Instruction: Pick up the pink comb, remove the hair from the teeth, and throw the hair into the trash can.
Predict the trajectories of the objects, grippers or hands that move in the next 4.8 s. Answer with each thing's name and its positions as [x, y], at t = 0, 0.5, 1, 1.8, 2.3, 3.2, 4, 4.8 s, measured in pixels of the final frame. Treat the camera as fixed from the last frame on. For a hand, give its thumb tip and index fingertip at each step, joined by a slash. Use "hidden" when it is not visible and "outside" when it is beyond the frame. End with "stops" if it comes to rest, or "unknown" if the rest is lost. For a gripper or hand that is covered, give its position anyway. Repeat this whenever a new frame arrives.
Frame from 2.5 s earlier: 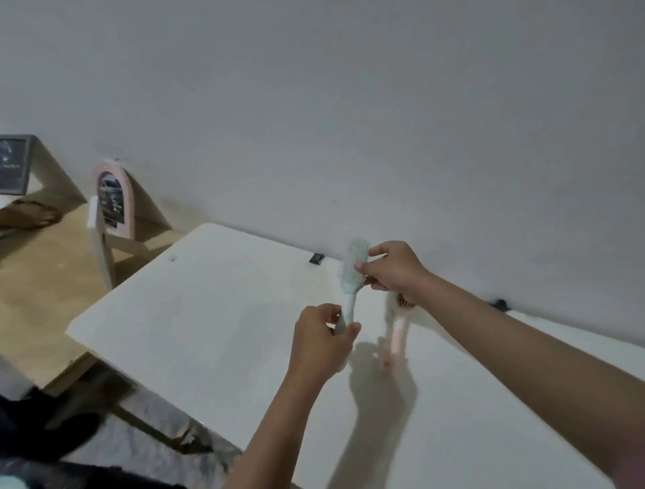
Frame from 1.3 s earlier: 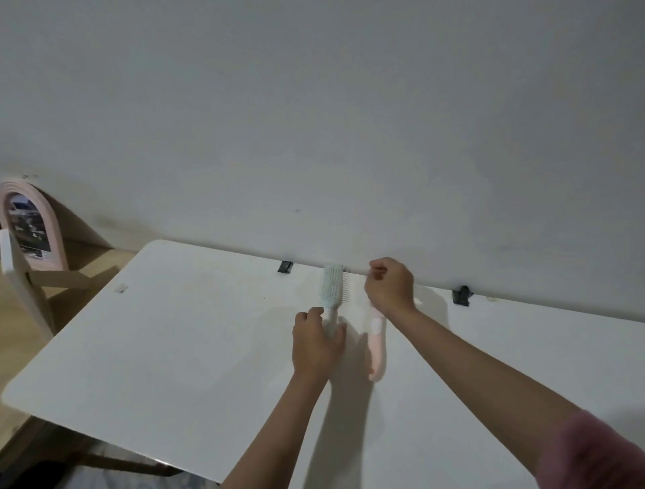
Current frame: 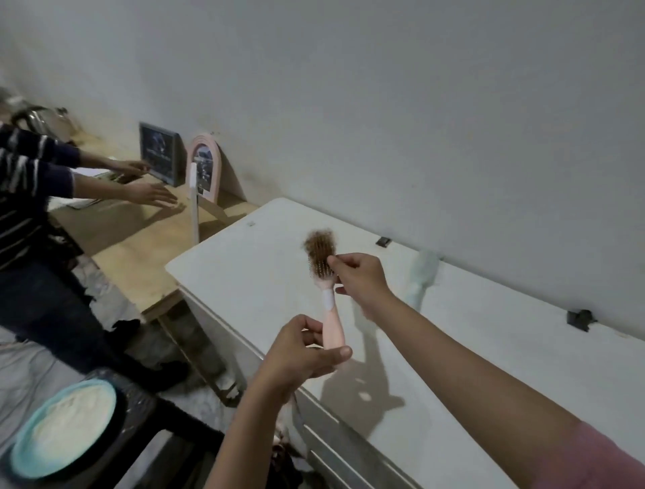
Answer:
pink hairbrush: [326, 289] [231, 383] outside outside outside outside outside outside
left hand: [348, 355]/[326, 335] [265, 440]/[244, 420] outside outside outside outside outside outside
right hand: [329, 258]/[330, 263] [221, 348]/[227, 359] [189, 460]/[192, 476] outside outside outside outside outside

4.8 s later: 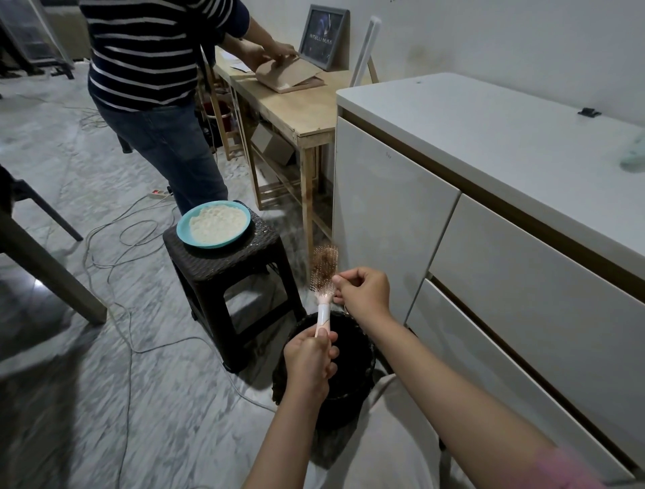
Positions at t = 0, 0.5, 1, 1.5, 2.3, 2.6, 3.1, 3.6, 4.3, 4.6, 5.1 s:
pink hairbrush: [324, 299] [264, 295] [235, 315] [275, 299] [313, 302] [315, 304] [293, 304] [246, 315] [311, 285] [307, 285] [272, 285]
left hand: [323, 333]/[330, 330] [272, 321]/[281, 319] [244, 334]/[247, 333] [268, 342]/[273, 323] [312, 325]/[314, 328] [312, 325]/[314, 330] [292, 322]/[300, 330] [256, 330]/[268, 340] [306, 306]/[308, 312] [305, 304]/[306, 313] [291, 307]/[288, 317]
right hand: [335, 279]/[337, 282] [349, 299]/[351, 303] [389, 289]/[392, 292] [361, 308]/[363, 306] [313, 293]/[327, 287] [328, 292]/[329, 295] [339, 292]/[343, 297] [372, 293]/[374, 296] [335, 290]/[354, 268] [338, 284]/[331, 296] [363, 279]/[355, 287]

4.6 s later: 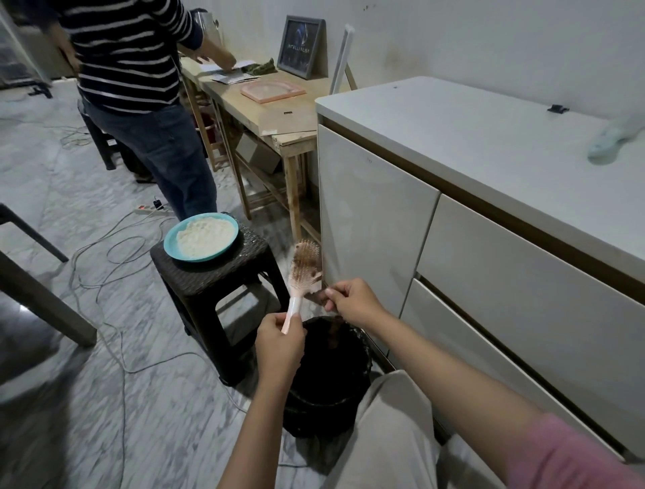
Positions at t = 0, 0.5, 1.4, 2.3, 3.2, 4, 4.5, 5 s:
pink hairbrush: [296, 292] [262, 295] [224, 301] [255, 299] [288, 308] [244, 334] [229, 332] [268, 313]
left hand: [295, 312]/[297, 320] [281, 315]/[279, 326] [252, 319]/[250, 330] [278, 325]/[272, 333] [307, 337]/[293, 347] [251, 328]/[267, 341] [235, 332]/[249, 347] [273, 319]/[283, 339]
right hand: [328, 290]/[321, 302] [352, 283]/[344, 291] [349, 289]/[344, 296] [346, 296]/[335, 275] [301, 279]/[305, 278] [327, 289]/[329, 293] [351, 291]/[353, 289] [339, 292]/[333, 279]

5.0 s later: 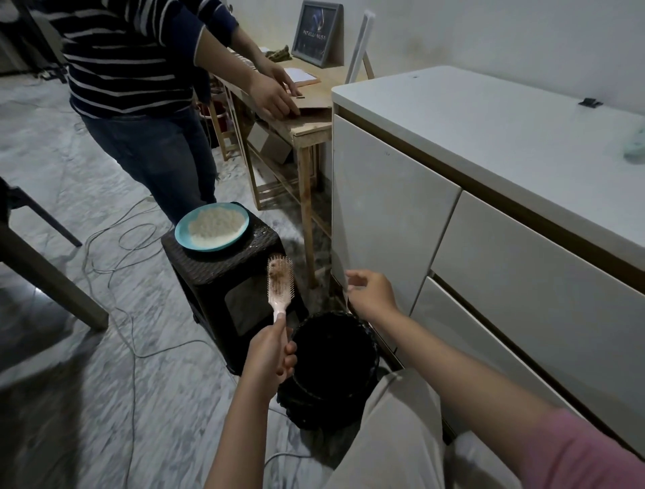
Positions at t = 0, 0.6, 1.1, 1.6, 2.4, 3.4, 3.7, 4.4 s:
pink hairbrush: [279, 307] [297, 310] [227, 329] [283, 307] [311, 302] [245, 314] [278, 309] [309, 301]
left hand: [284, 313]/[293, 333] [300, 317]/[307, 338] [235, 327]/[249, 339] [288, 312]/[298, 333] [318, 317]/[315, 342] [252, 319]/[267, 334] [283, 316]/[294, 336] [315, 318]/[314, 340]
right hand: [351, 288]/[345, 275] [332, 287]/[334, 284] [360, 288]/[364, 286] [344, 273]/[346, 263] [306, 279]/[313, 265] [358, 287]/[359, 281] [345, 291]/[347, 265] [311, 270]/[314, 267]

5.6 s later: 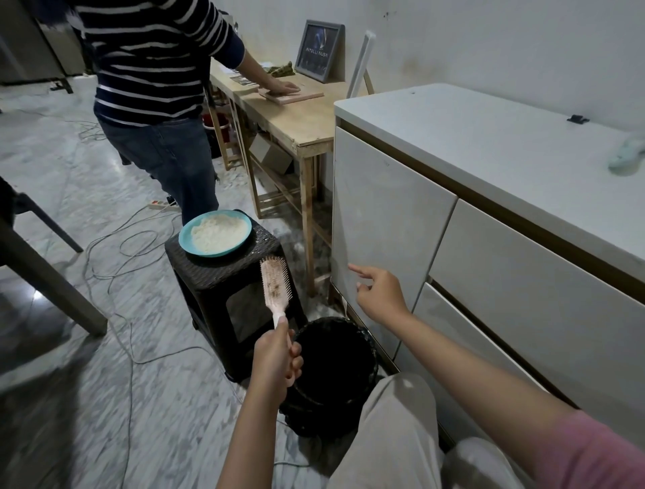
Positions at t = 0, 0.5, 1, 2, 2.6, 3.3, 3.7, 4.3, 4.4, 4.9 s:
pink hairbrush: [278, 308] [311, 302] [315, 303] [278, 303] [317, 308] [321, 315] [282, 317] [249, 313] [255, 310] [293, 304]
left hand: [284, 316]/[296, 334] [320, 319]/[320, 339] [320, 320]/[322, 341] [283, 310]/[294, 329] [317, 319]/[320, 341] [319, 330]/[312, 350] [286, 327]/[288, 349] [257, 320]/[269, 339] [263, 317]/[271, 337] [297, 317]/[298, 341]
right hand: [361, 283]/[351, 263] [304, 291]/[312, 278] [327, 280]/[326, 283] [353, 299]/[349, 292] [321, 270]/[336, 245] [341, 274]/[342, 272] [355, 270]/[357, 269] [359, 278]/[357, 281] [360, 281]/[352, 284] [327, 271]/[332, 266]

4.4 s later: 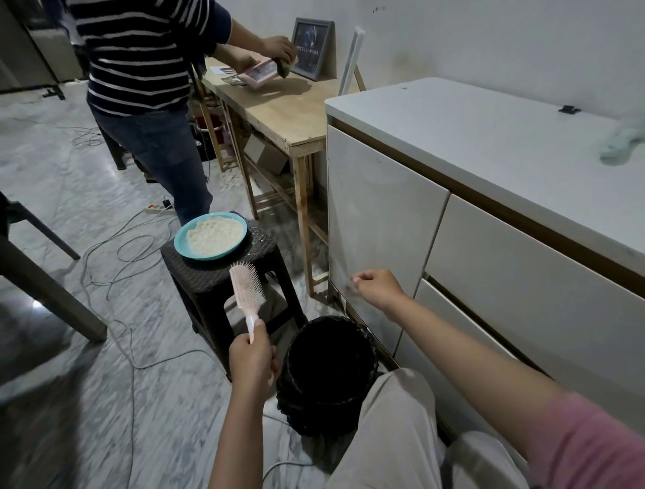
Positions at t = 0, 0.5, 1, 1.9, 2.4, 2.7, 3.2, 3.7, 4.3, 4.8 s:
pink hairbrush: [251, 313] [289, 305] [304, 295] [296, 301] [264, 309] [269, 310] [292, 305] [303, 292] [301, 300] [280, 319]
left hand: [259, 319]/[267, 339] [293, 318]/[295, 342] [311, 314]/[309, 344] [299, 318]/[295, 345] [268, 321]/[277, 338] [273, 320]/[283, 339] [295, 320]/[301, 341] [311, 316]/[308, 339] [307, 323]/[305, 345] [284, 330]/[296, 346]
right hand: [355, 279]/[348, 283] [321, 271]/[327, 265] [298, 268]/[308, 254] [339, 265]/[323, 265] [339, 283]/[343, 284] [349, 282]/[335, 281] [300, 287]/[311, 279] [292, 286]/[313, 274] [308, 287]/[315, 283] [332, 290]/[332, 288]

